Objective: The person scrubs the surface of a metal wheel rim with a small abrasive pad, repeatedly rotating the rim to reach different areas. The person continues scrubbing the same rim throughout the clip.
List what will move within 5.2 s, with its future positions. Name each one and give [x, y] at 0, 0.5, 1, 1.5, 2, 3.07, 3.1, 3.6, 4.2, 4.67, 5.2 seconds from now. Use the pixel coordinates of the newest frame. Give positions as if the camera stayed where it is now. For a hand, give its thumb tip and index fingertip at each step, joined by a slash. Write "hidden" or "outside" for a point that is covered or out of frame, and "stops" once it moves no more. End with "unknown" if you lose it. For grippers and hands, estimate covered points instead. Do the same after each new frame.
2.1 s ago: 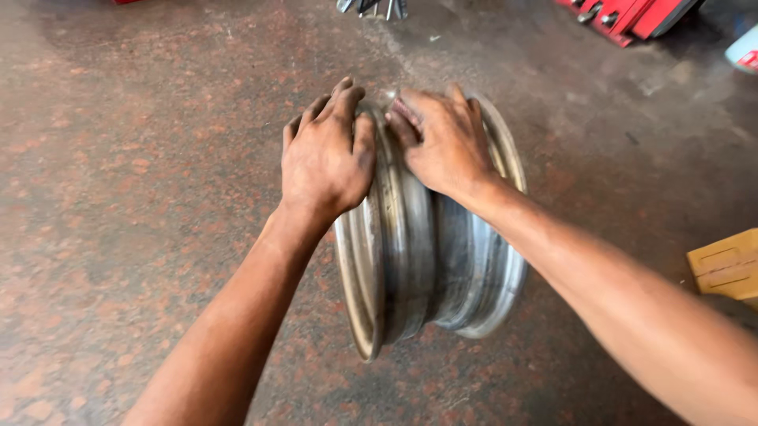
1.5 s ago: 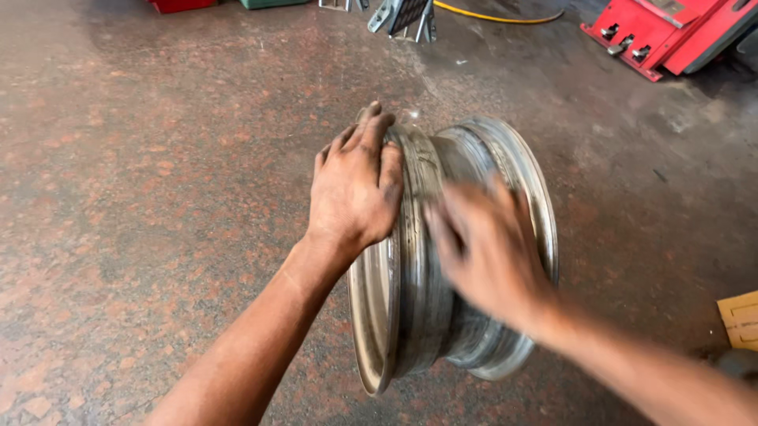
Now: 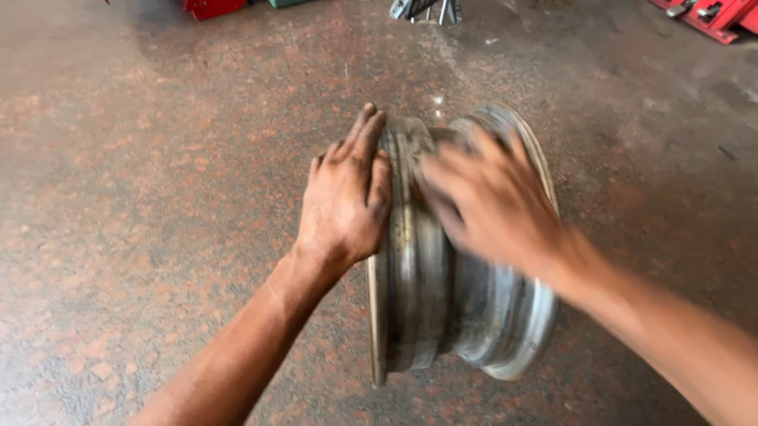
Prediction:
silver metal wheel rim: [459, 243] [457, 252] [455, 252] [452, 253] [455, 253] [451, 253] [451, 253] [468, 257] [463, 254] [466, 253] [458, 253]
small maroon abrasive pad: [436, 178] [420, 147] [437, 171] [451, 235] [437, 153] [456, 232] [458, 221] [503, 231] [459, 241] [443, 237] [446, 221]
left hand: [379, 160]/[371, 113] [378, 181]/[375, 131] [382, 154]/[380, 121] [378, 143]/[375, 110] [381, 157]/[379, 121] [376, 160]/[382, 127] [375, 158]/[381, 126] [384, 161]/[391, 130] [384, 159]/[381, 135] [384, 157]/[377, 122] [375, 145]/[369, 115]
right hand: [430, 177]/[428, 165] [417, 186]/[423, 177] [424, 198]/[420, 168] [424, 215]/[426, 194] [426, 186]/[433, 173] [444, 228]/[458, 213] [453, 220]/[465, 206] [495, 280]/[487, 223] [458, 277]/[453, 243] [442, 262]/[436, 233] [445, 264]/[436, 231]

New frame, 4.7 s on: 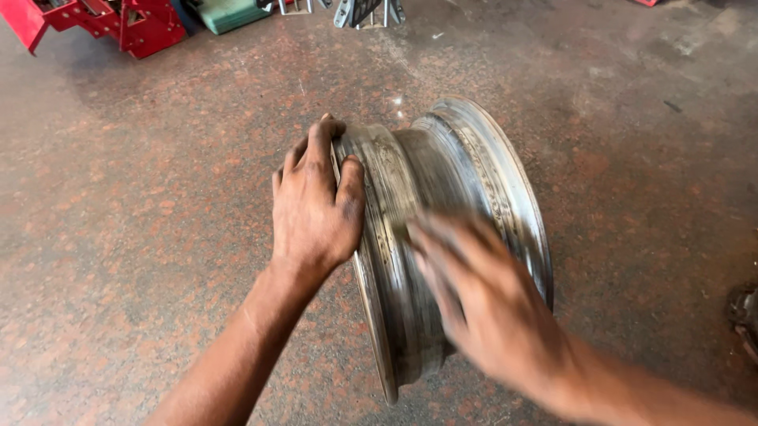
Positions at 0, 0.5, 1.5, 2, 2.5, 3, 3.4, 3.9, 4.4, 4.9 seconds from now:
silver metal wheel rim: [441, 243] [433, 244] [431, 239] [430, 242] [434, 238] [428, 242] [437, 237] [438, 251] [432, 255] [431, 241]
small maroon abrasive pad: [417, 231] [417, 214] [421, 226] [392, 177] [414, 228] [391, 160] [400, 144] [415, 230] [409, 177] [427, 228]
left hand: [346, 160]/[334, 126] [335, 150]/[324, 120] [337, 155]/[328, 124] [335, 157]/[328, 126] [335, 160]/[328, 124] [341, 167]/[332, 131] [341, 179]/[333, 136] [347, 192]/[327, 140] [339, 177]/[329, 138] [329, 139]/[329, 114]
right hand: [419, 256]/[409, 228] [422, 257]/[409, 226] [417, 235]/[406, 208] [411, 223]/[397, 197] [417, 234]/[402, 202] [411, 206]/[395, 181] [419, 194]/[398, 164] [422, 238]/[405, 203] [414, 220]/[403, 194] [424, 250]/[410, 222]

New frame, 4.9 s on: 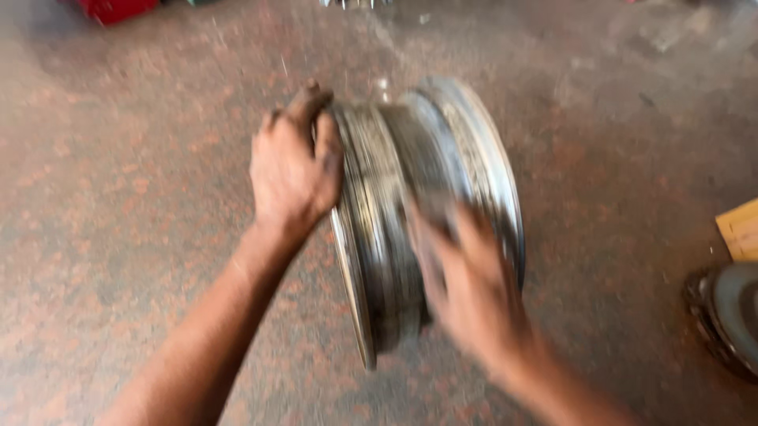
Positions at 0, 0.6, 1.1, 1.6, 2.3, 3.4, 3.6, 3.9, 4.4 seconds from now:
silver metal wheel rim: [424, 218] [420, 211] [418, 209] [413, 201] [414, 202] stops
small maroon abrasive pad: [420, 204] [394, 157] [403, 236] [392, 158] [399, 180] [421, 184] [416, 189] [413, 185] [417, 179]
right hand: [417, 226]/[403, 197] [411, 213]/[399, 186] [402, 231]/[383, 200] [405, 201]/[386, 174] [403, 212]/[386, 181] [402, 201]/[409, 175] [393, 198]/[399, 186] [390, 186]/[401, 178] [391, 167]/[400, 170]

